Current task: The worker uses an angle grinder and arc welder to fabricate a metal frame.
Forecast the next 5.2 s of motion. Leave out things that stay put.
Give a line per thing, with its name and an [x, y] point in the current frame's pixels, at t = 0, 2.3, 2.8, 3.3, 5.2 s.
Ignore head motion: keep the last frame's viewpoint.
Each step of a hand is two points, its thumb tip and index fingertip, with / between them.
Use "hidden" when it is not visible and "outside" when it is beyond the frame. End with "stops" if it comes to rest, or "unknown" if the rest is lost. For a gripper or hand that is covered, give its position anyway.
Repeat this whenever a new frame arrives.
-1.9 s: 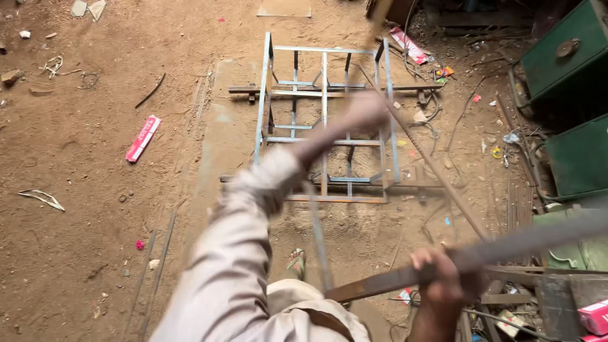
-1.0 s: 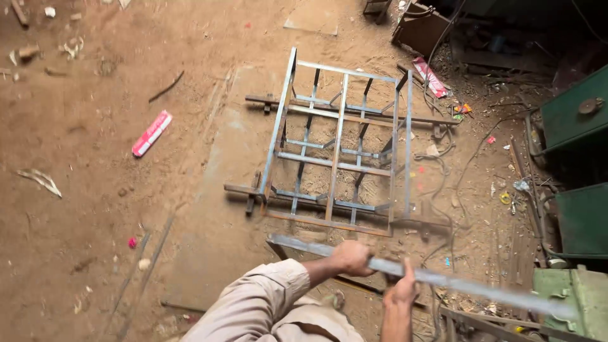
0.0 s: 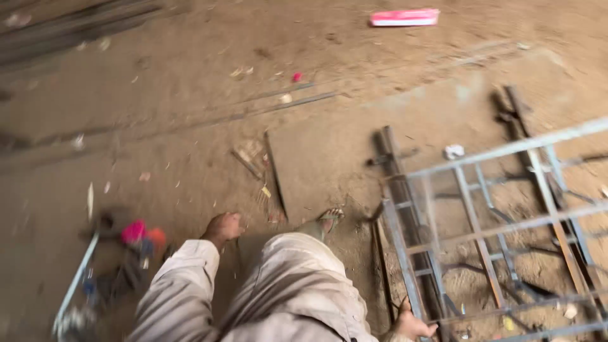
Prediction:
welded angle-iron frame section: [410, 285] [428, 239] [419, 241] hidden [399, 298]
right hand: [412, 260]/[417, 261] [444, 252]/[436, 251] [441, 271]/[426, 266] unknown

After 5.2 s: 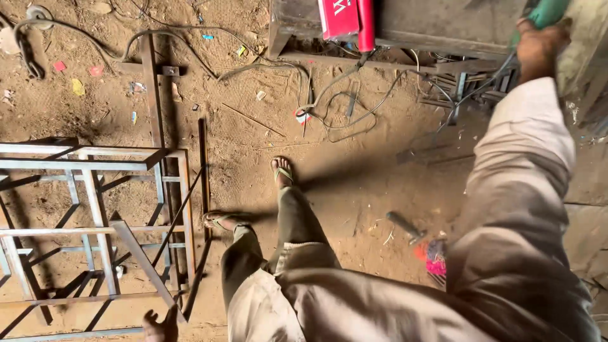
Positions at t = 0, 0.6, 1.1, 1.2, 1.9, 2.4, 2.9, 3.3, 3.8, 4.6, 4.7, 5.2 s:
welded angle-iron frame section: [147, 268] [147, 268] [147, 268] [147, 268] [147, 268] [147, 268] [175, 264] [166, 269] [165, 265] [164, 260] [166, 257] [167, 254]
green angle grinder: [545, 13] [399, 185] [272, 257] [246, 296] [166, 294] [169, 252] [162, 233] [159, 224] [155, 223] [161, 213] [159, 214] [154, 213]
left hand: [178, 307]/[151, 315] [254, 273]/[238, 248] [297, 336]/[261, 272] outside/[246, 288] [237, 319]/[190, 299] [247, 272]/[216, 259] [179, 256]/[162, 249] [171, 253]/[157, 249] [168, 247]/[166, 246] [166, 247]/[161, 243] [169, 244]/[164, 240] [171, 241]/[165, 238]
right hand: [516, 21]/[544, 18] [359, 229]/[356, 223] [308, 298]/[285, 257] [267, 335]/[244, 285] [152, 313]/[145, 271] [151, 280]/[133, 246] [178, 250]/[153, 220] [173, 242]/[149, 209] [170, 242]/[146, 209] [177, 232]/[148, 194] [175, 234]/[148, 197] [171, 234]/[146, 197]

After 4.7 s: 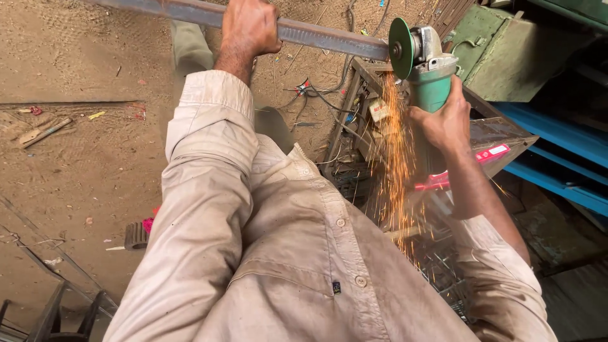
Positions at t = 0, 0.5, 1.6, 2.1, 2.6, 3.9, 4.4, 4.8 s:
welded angle-iron frame section: [213, 15] [219, 15] hidden [210, 12] [215, 9] [200, 10] stops
green angle grinder: [431, 91] [435, 89] [435, 104] [432, 106] [438, 83] [428, 111] [433, 95] [436, 76]
right hand: [413, 111]/[446, 76] [415, 109]/[448, 76] [417, 121]/[451, 87] [411, 123]/[443, 95] [419, 104]/[453, 70] [410, 126]/[441, 94] [412, 113]/[444, 84] [418, 95]/[453, 60]

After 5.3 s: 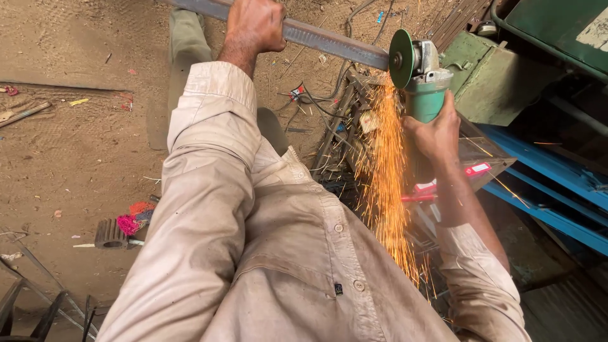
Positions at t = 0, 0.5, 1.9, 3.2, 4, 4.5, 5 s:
green angle grinder: [427, 103] [429, 106] [426, 117] [437, 108] [431, 98] stops
right hand: [405, 120]/[435, 94] [408, 124]/[442, 96] [407, 132]/[436, 107] [414, 120]/[443, 100] [411, 115]/[441, 89] stops

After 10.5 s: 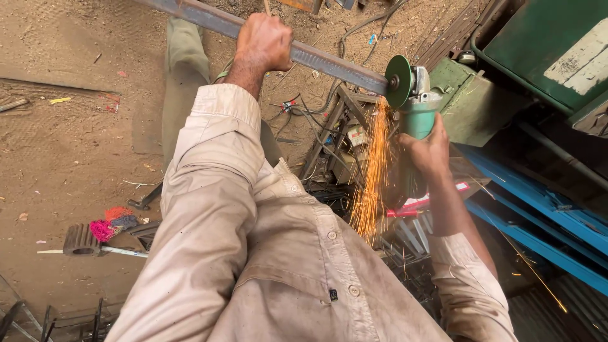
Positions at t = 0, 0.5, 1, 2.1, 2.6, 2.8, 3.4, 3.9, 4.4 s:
welded angle-iron frame section: [228, 25] [225, 23] [223, 20] [194, 13] [193, 6] outside stops
green angle grinder: [417, 122] [415, 120] [414, 119] [451, 149] [413, 209] [406, 214] [413, 208] [411, 229] [410, 213]
left hand: [280, 48]/[271, 47] [278, 50]/[270, 45] [277, 46]/[268, 45] [267, 47]/[263, 41] [262, 54]/[258, 4] [289, 77]/[305, 52] [353, 223]/[381, 225] [376, 244]/[380, 225] [365, 172]/[366, 155]
right hand: [403, 136]/[435, 110] [398, 135]/[422, 112] [397, 135]/[430, 107] [434, 146]/[458, 130] [405, 207]/[415, 200] [402, 212]/[404, 202] [400, 204]/[392, 189] [414, 233]/[408, 224] [402, 208]/[408, 221]

